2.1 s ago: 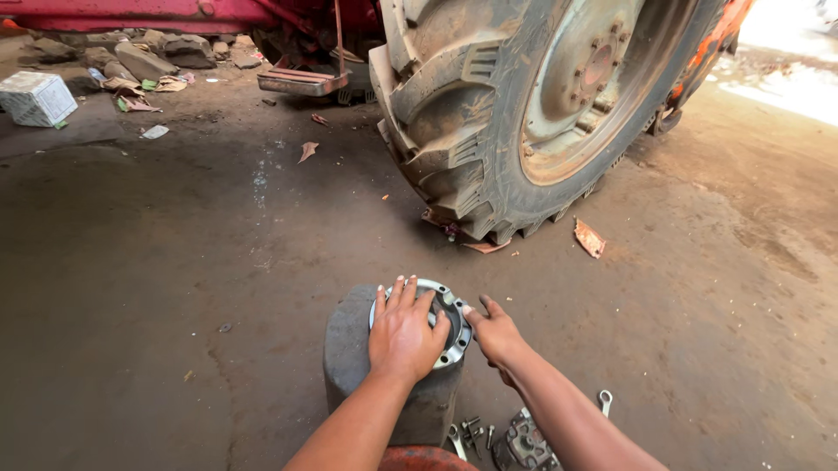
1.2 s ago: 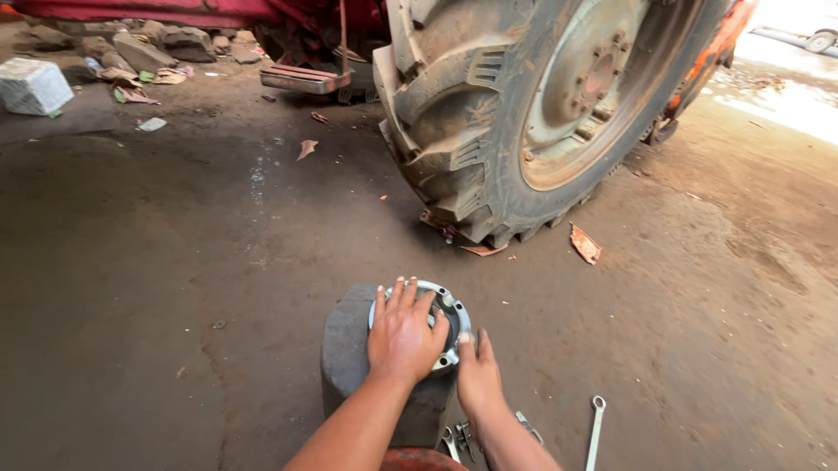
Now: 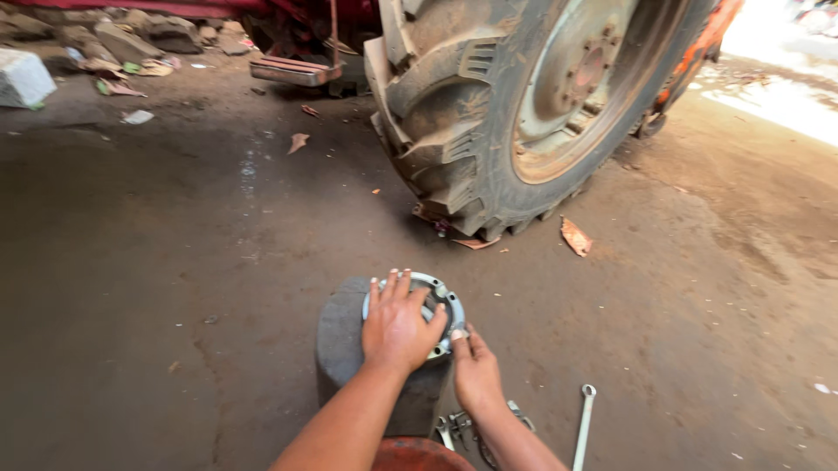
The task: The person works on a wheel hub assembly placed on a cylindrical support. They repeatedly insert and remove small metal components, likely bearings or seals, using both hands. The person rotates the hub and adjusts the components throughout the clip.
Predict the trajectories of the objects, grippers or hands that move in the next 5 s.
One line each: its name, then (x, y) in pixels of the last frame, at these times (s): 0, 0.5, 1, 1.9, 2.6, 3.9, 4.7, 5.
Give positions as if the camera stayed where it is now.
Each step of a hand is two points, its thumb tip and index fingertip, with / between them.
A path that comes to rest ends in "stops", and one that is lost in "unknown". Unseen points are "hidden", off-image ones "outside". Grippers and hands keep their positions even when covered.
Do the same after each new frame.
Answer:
right hand: (459, 323)/(470, 312) (461, 323)/(472, 319) (471, 307)/(472, 309) (454, 294)/(456, 296) (460, 297)/(467, 302) (455, 297)/(467, 296) (464, 311)/(468, 296) (462, 307)/(460, 299)

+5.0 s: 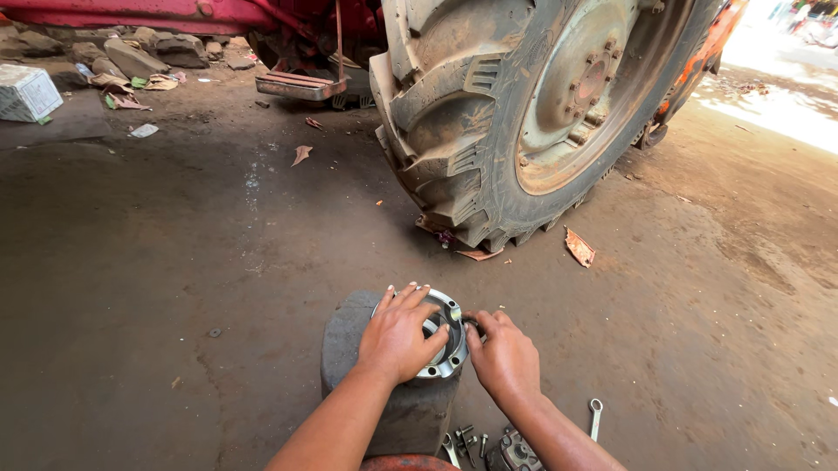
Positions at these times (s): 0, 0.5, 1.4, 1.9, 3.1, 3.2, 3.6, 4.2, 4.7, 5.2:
left hand: (444, 330)/(436, 309) (444, 328)/(436, 311) (442, 351)/(401, 298) (453, 377)/(407, 303) (442, 395)/(415, 306) (441, 397)/(413, 307) (441, 397)/(414, 308) stops
right hand: (466, 328)/(464, 319) (447, 356)/(465, 315) (439, 354)/(466, 318) (437, 346)/(463, 309) (473, 349)/(473, 326) (470, 350)/(470, 324) (468, 379)/(468, 318) (480, 403)/(476, 338) (470, 406)/(475, 333) (448, 397)/(474, 329)

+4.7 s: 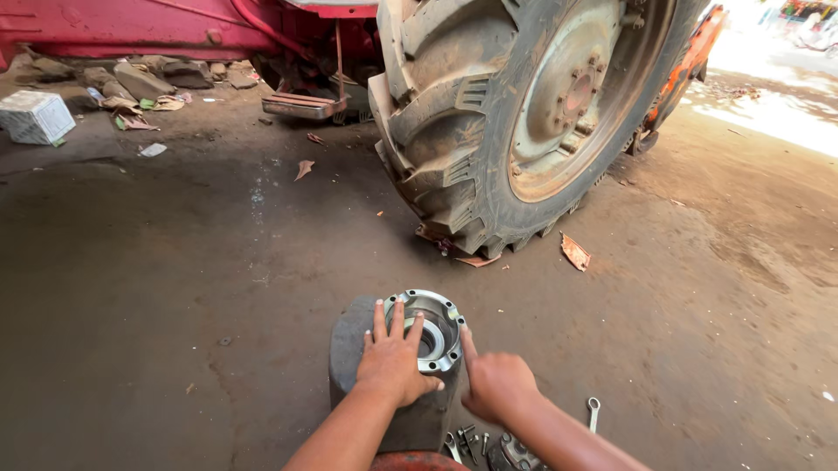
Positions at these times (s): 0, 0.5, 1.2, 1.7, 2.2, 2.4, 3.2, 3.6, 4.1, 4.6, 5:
right hand: (469, 398)/(472, 330) (447, 390)/(471, 325) (451, 398)/(471, 326) (455, 380)/(472, 312) (451, 386)/(466, 318) (461, 400)/(474, 334) (461, 413)/(474, 341) (476, 406)/(475, 328) (480, 396)/(472, 323) stops

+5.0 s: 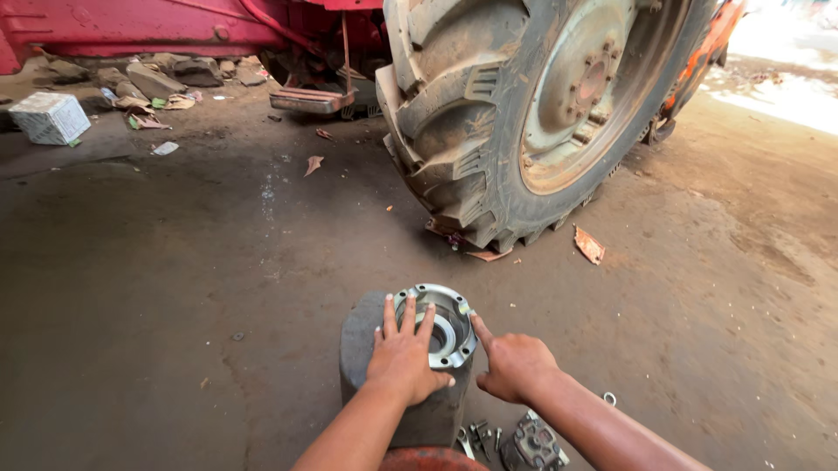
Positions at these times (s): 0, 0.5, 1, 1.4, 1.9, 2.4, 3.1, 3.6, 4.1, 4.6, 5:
right hand: (483, 392)/(478, 318) (480, 393)/(478, 318) (475, 392)/(480, 318) (451, 397)/(479, 331) (457, 392)/(480, 326) (473, 388)/(480, 323) (473, 395)/(472, 382) (467, 385)/(475, 377) (457, 409)/(469, 403) (458, 407)/(456, 393) (441, 431)/(450, 426)

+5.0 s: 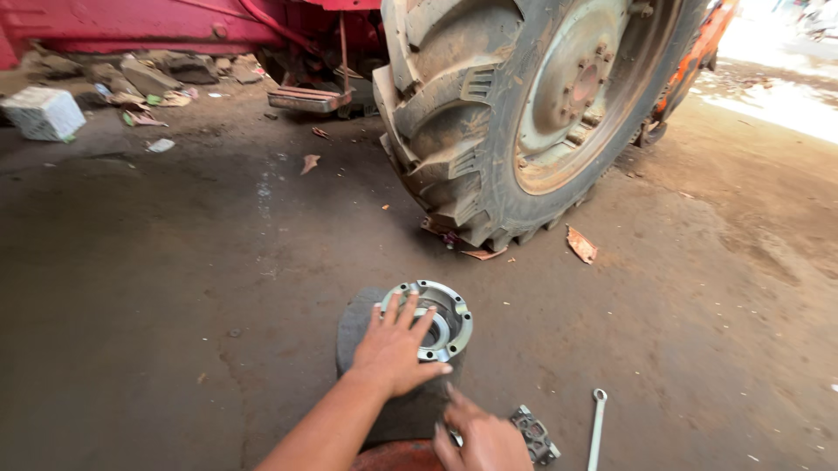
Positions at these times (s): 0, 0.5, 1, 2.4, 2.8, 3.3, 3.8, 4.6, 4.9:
left hand: (446, 373)/(430, 306) (488, 387)/(461, 321) (480, 383)/(454, 319) (444, 362)/(448, 326) (448, 320)/(420, 285) (447, 324)/(422, 291) (444, 324)/(421, 292) (445, 327)/(426, 295) (447, 329)/(433, 296)
right hand: (435, 424)/(445, 420) (426, 464)/(432, 456) (419, 461)/(424, 453) (492, 342)/(487, 330) (466, 381)/(466, 327) (464, 384)/(474, 321) (469, 390)/(468, 324) (465, 321)/(477, 322) (472, 337)/(471, 321)

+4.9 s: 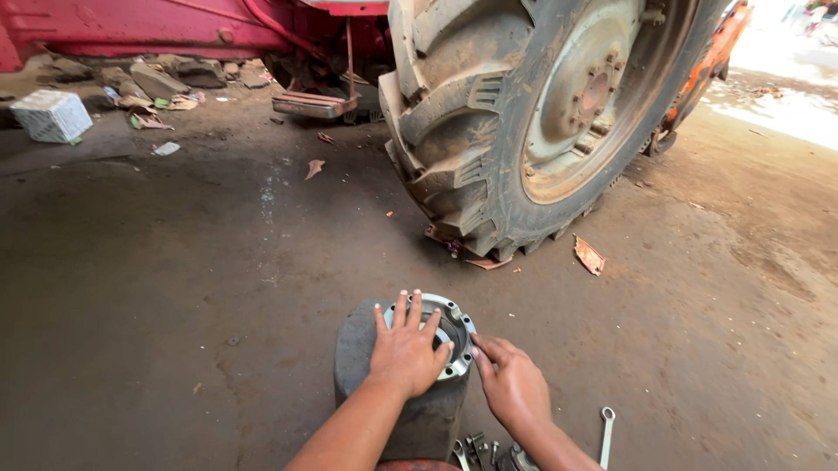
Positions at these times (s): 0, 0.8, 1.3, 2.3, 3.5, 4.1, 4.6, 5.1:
right hand: (476, 354)/(475, 337) (466, 384)/(473, 320) (493, 397)/(478, 317) (489, 401)/(477, 322) (460, 428)/(476, 324) (442, 424)/(478, 329) (432, 420)/(480, 329) (439, 409)/(479, 331)

